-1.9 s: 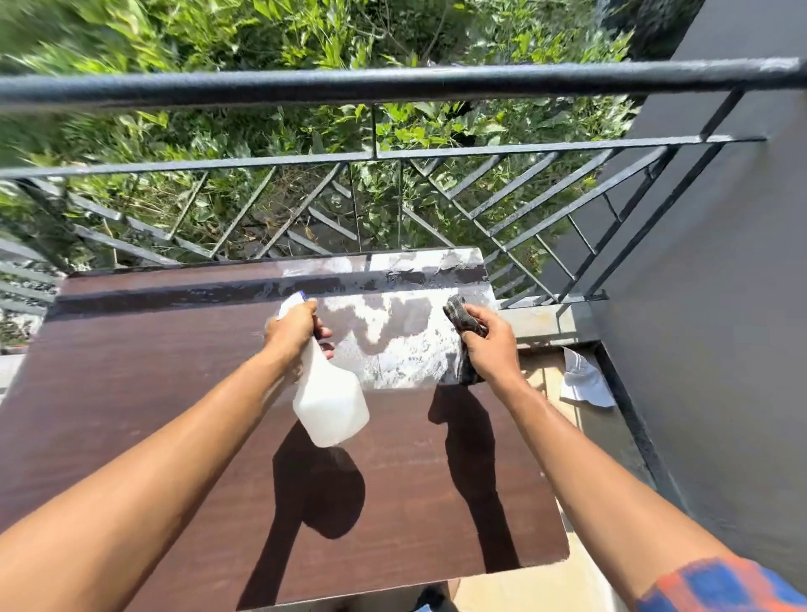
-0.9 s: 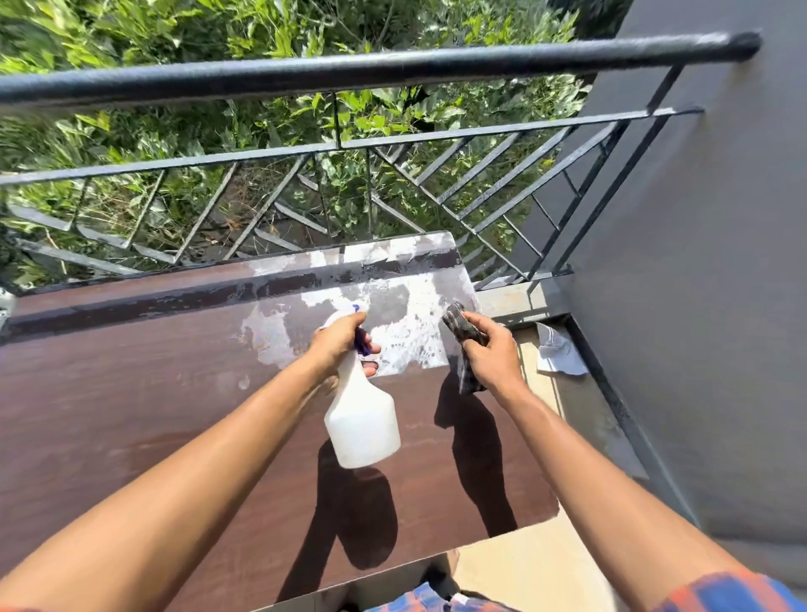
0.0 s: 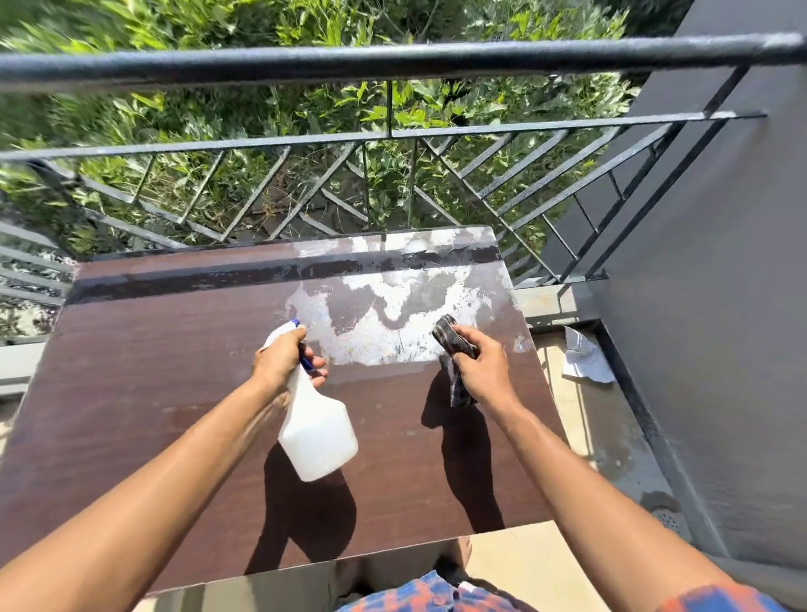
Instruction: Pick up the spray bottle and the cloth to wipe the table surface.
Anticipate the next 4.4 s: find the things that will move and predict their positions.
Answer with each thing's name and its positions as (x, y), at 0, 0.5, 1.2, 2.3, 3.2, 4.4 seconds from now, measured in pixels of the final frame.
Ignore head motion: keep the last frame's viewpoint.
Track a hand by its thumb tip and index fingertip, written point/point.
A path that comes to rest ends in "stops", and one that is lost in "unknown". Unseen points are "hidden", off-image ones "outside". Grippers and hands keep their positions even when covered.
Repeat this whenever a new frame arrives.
white spray bottle with blue nozzle: (311, 416) (321, 449) (358, 448) (474, 436) (348, 440) (265, 400)
dark checked cloth: (454, 353) (449, 361) (477, 362) (566, 365) (414, 335) (452, 325)
left hand: (307, 331)/(309, 348) (321, 359)/(324, 366) (371, 364)/(375, 375) (496, 351)/(496, 372) (343, 350)/(343, 347) (274, 318)/(281, 334)
right hand: (460, 361)/(450, 331) (455, 369)/(444, 339) (482, 374)/(473, 344) (569, 375)/(564, 343) (417, 360)/(406, 331) (440, 342)/(452, 325)

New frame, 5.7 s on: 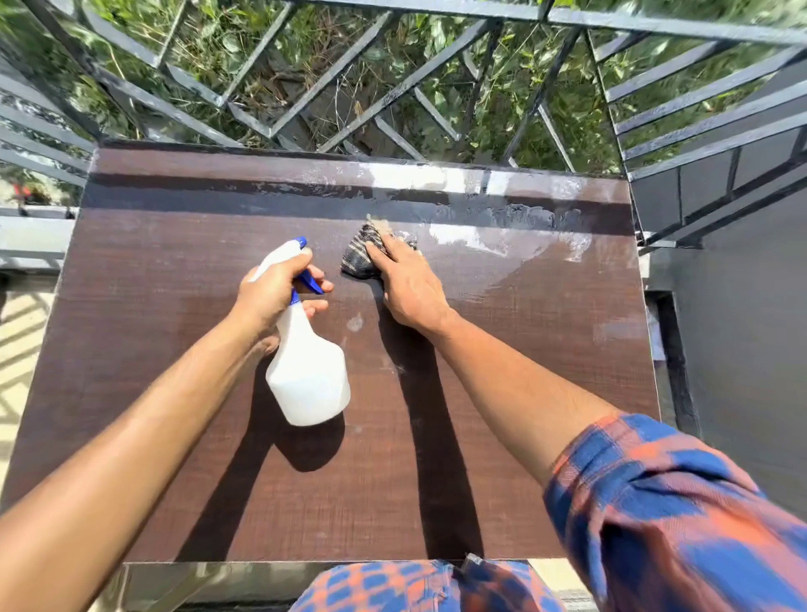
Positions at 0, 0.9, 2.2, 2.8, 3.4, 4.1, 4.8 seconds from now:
white spray bottle with blue nozzle: (304, 353) (471, 336) (482, 291) (361, 267) (313, 258) (295, 260) (458, 264)
dark checked cloth: (369, 250) (554, 249) (536, 194) (505, 165) (471, 174) (377, 168) (469, 182)
left hand: (312, 252)/(321, 275) (492, 240)/(491, 257) (486, 192)/(497, 214) (364, 163)/(374, 186) (315, 159)/(324, 178) (295, 167)/(304, 183) (469, 170)/(476, 189)
right hand: (388, 292)/(376, 251) (568, 286)/(559, 251) (544, 220)/(540, 201) (507, 173)/(510, 175) (473, 198)/(480, 177) (392, 185)/(388, 157) (486, 202)/(472, 170)

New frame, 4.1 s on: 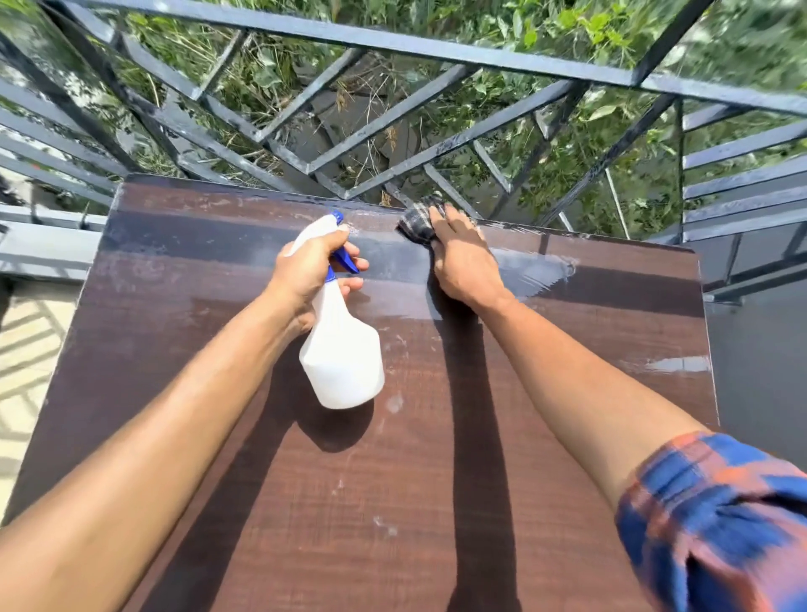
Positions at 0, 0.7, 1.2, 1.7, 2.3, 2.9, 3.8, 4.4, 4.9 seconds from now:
white spray bottle with blue nozzle: (338, 338) (525, 358) (599, 397) (605, 434) (596, 450) (595, 462) (521, 436) (378, 429) (402, 484)
dark checked cloth: (426, 223) (527, 246) (617, 253) (670, 316) (650, 355) (675, 357) (653, 256) (404, 287) (616, 335)
left hand: (346, 232)/(356, 252) (545, 252)/(553, 275) (617, 287)/(625, 309) (626, 326)/(637, 346) (621, 339)/(624, 360) (615, 347)/(621, 370) (520, 320)/(535, 343) (383, 316)/(392, 336) (434, 364)/(438, 389)
right hand: (442, 244)/(439, 211) (545, 269)/(530, 233) (628, 284)/(620, 241) (690, 350)/(682, 319) (673, 392)/(657, 357) (686, 395)/(683, 361) (641, 280)/(651, 254) (428, 325)/(408, 285) (593, 361)/(614, 332)

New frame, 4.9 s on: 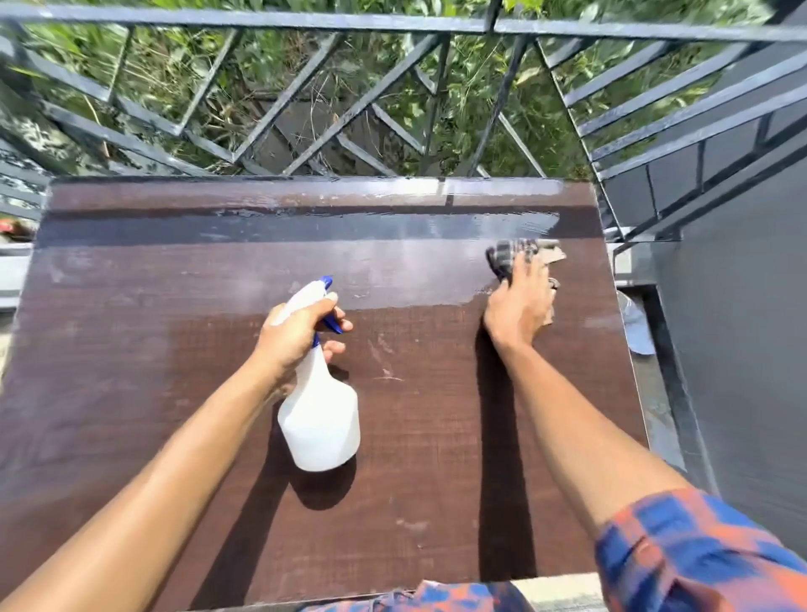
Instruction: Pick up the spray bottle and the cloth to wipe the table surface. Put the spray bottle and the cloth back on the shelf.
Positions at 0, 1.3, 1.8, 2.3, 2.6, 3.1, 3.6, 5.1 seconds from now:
white spray bottle with blue nozzle: (317, 401) (231, 595) outside outside outside (437, 590) outside outside
dark checked cloth: (520, 261) (307, 463) (299, 436) (509, 412) (524, 463) (624, 475) (441, 504) outside
left hand: (335, 296)/(340, 317) (225, 465)/(236, 490) (238, 507)/(251, 533) (336, 506)/(344, 532) (398, 491)/(403, 516) (492, 482)/(489, 497) (414, 498)/(416, 516) outside
right hand: (503, 288)/(519, 259) (347, 482)/(312, 465) (324, 464)/(294, 441) (527, 451)/(514, 414) (527, 509)/(523, 468) (632, 517)/(635, 483) (449, 557)/(438, 510) outside

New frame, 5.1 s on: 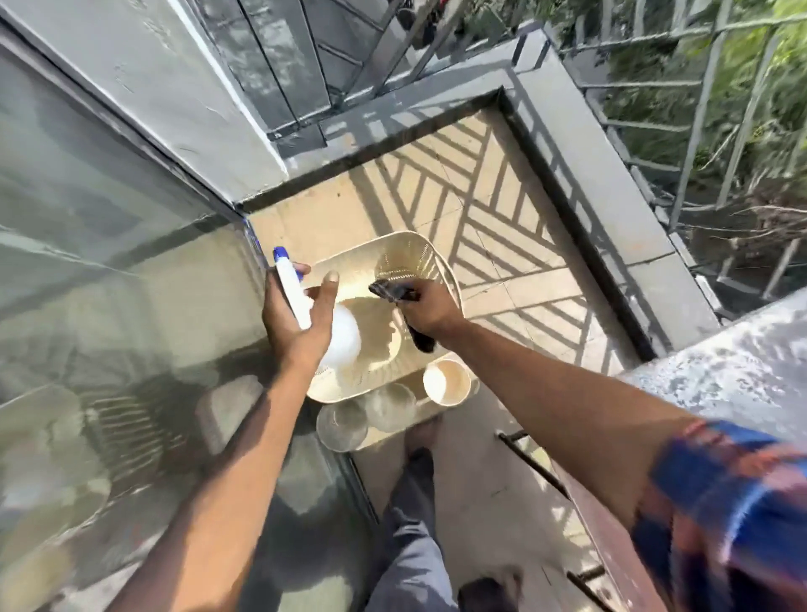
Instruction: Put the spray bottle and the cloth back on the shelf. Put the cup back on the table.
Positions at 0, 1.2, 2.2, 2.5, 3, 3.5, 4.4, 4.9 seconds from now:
beige cup: (446, 382) (440, 383) (540, 356) (543, 354) (673, 339) outside outside outside
small white mug with blue print: hidden hidden hidden hidden (514, 390) outside outside outside
left hand: (332, 277)/(309, 276) (415, 442)/(418, 436) (447, 407)/(449, 362) (435, 391)/(439, 374) (503, 390)/(484, 342) (770, 473)/(773, 426) outside outside
right hand: (399, 304)/(389, 298) (436, 417)/(457, 346) (520, 367)/(560, 341) (523, 365)/(562, 334) (625, 345)/(670, 306) outside outside outside

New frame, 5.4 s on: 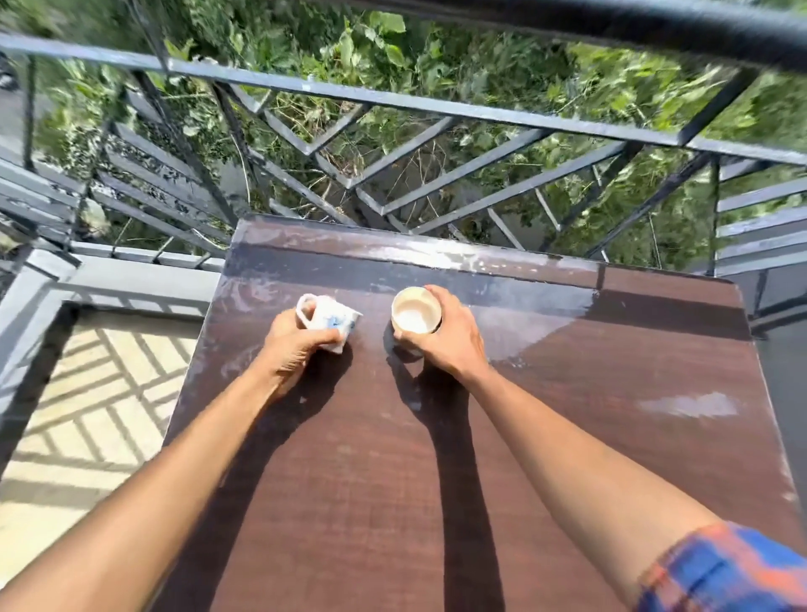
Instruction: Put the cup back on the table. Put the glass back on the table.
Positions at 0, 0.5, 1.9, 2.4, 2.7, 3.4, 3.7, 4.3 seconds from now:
beige cup: (416, 313) (413, 309) (394, 380) stops
small white mug with blue print: (329, 322) (334, 287) (305, 377) stops
clear drinking glass: outside outside outside outside outside outside outside (261, 550)
left hand: (345, 343)/(338, 315) (353, 311)/(323, 273) outside outside outside outside outside outside
right hand: (398, 333)/(424, 291) (399, 331)/(423, 294) outside outside outside outside outside outside/(247, 512)

